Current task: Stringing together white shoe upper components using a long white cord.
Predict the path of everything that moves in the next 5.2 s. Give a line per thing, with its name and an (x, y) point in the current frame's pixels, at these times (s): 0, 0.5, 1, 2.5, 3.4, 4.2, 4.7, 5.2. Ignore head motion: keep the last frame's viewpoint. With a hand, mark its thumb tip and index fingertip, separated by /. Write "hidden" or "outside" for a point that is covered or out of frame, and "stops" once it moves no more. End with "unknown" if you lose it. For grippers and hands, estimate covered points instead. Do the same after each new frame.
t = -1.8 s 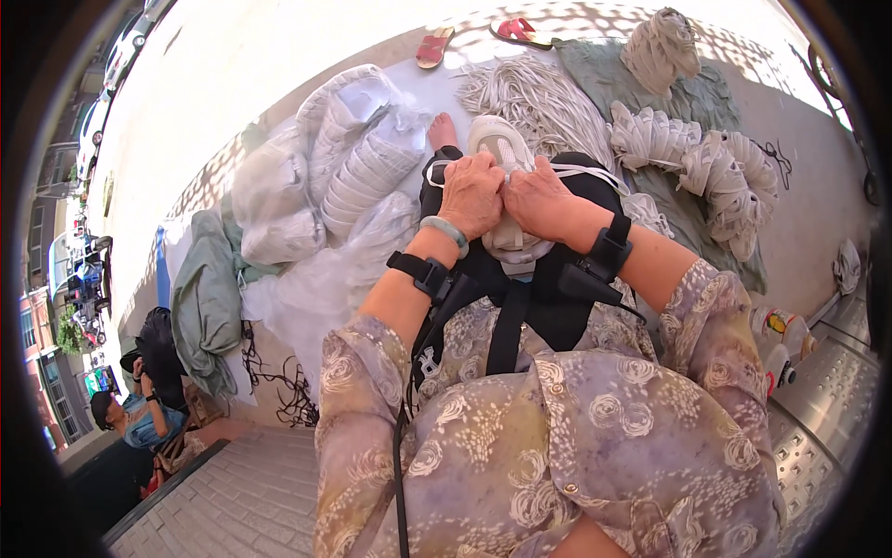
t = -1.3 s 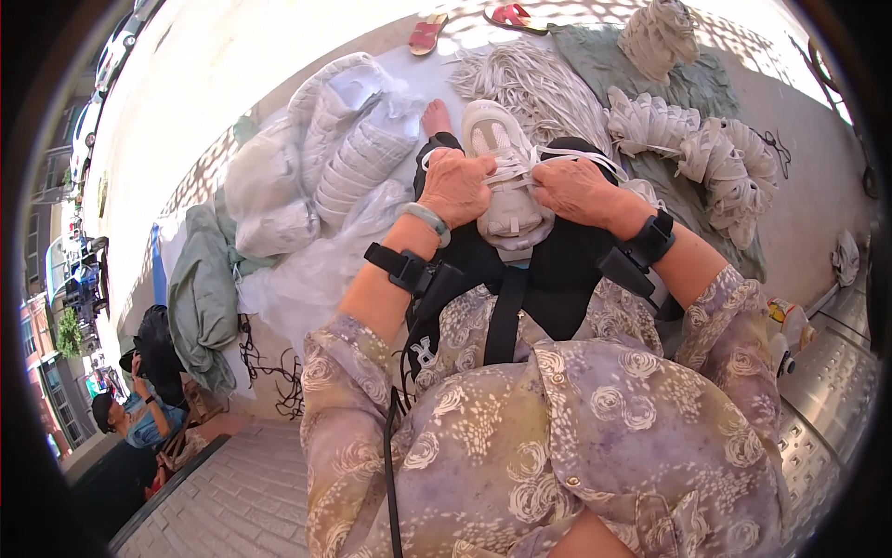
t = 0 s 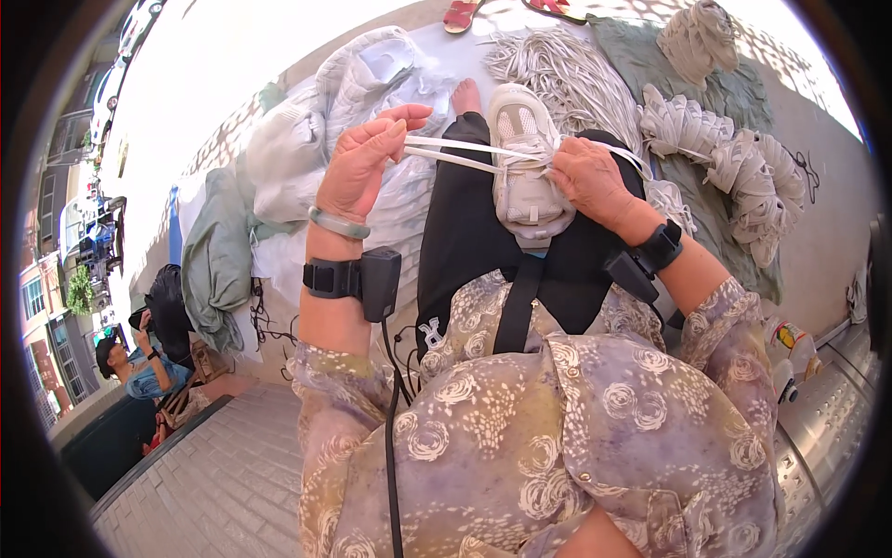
long white cord: (481, 149) (569, 177) (604, 185) (563, 165) (535, 167) (541, 168) (529, 200) (528, 202)
left hand: (395, 126)/(419, 120) (457, 152)/(458, 159) (508, 188)/(504, 164) (543, 167)/(538, 164) (484, 189)/(477, 181) (518, 200)/(506, 201) (466, 277)/(455, 284) (468, 284)/(452, 292)
right hand: (552, 175)/(562, 169) (672, 196)/(681, 198) (738, 239)/(742, 239) (567, 181)/(563, 155) (570, 172)/(572, 149) (574, 139)/(561, 145) (551, 176)/(547, 150) (565, 180)/(561, 146)

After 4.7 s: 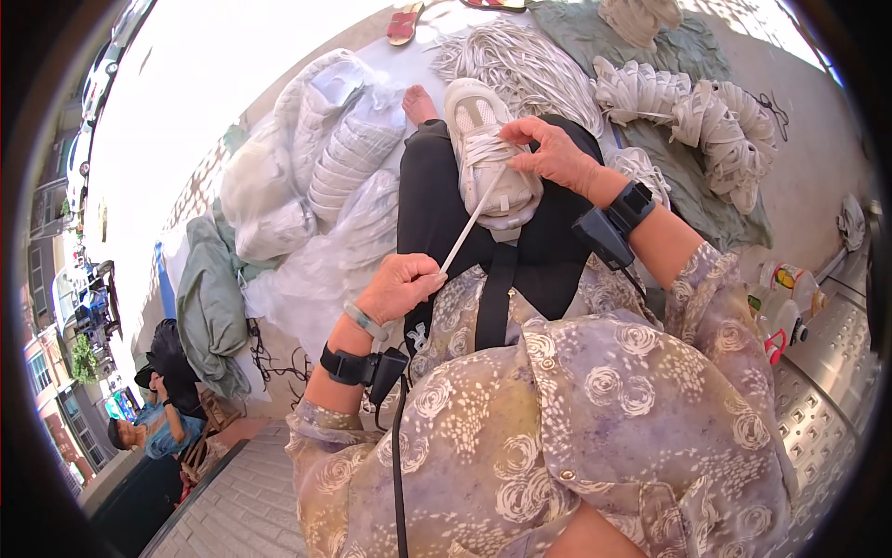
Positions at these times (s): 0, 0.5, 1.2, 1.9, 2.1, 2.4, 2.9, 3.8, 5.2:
long white cord: (491, 191) (491, 193) (499, 191) (568, 123) (581, 121) (591, 122) (525, 156) (488, 147) (481, 150)
left hand: (443, 278)/(433, 287) (446, 284)/(431, 295) (465, 290)/(450, 295) (438, 188)/(447, 197) (450, 186)/(455, 193) (460, 185)/(458, 182) (480, 189)/(475, 172) (481, 179)/(481, 175) (480, 179)/(477, 168)
right hand: (509, 163)/(501, 139) (525, 165)/(515, 132) (520, 153)/(519, 146) (726, 27)/(698, 10) (782, 38)/(760, 16) unknown

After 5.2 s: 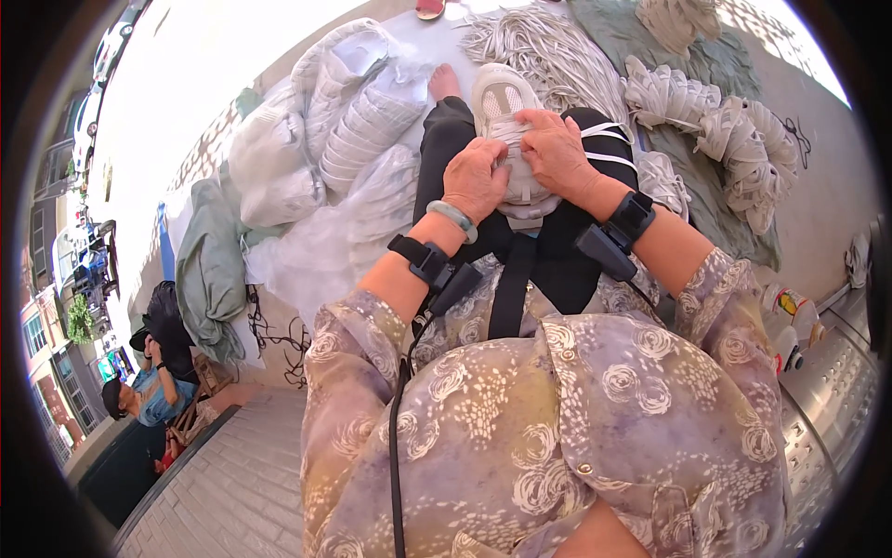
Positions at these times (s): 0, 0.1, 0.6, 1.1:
long white cord: (509, 137) (508, 136) (513, 136) (550, 148)
right hand: (529, 154)/(528, 156) (529, 156)/(526, 157) (539, 170)/(533, 165) (579, 152)/(578, 150)

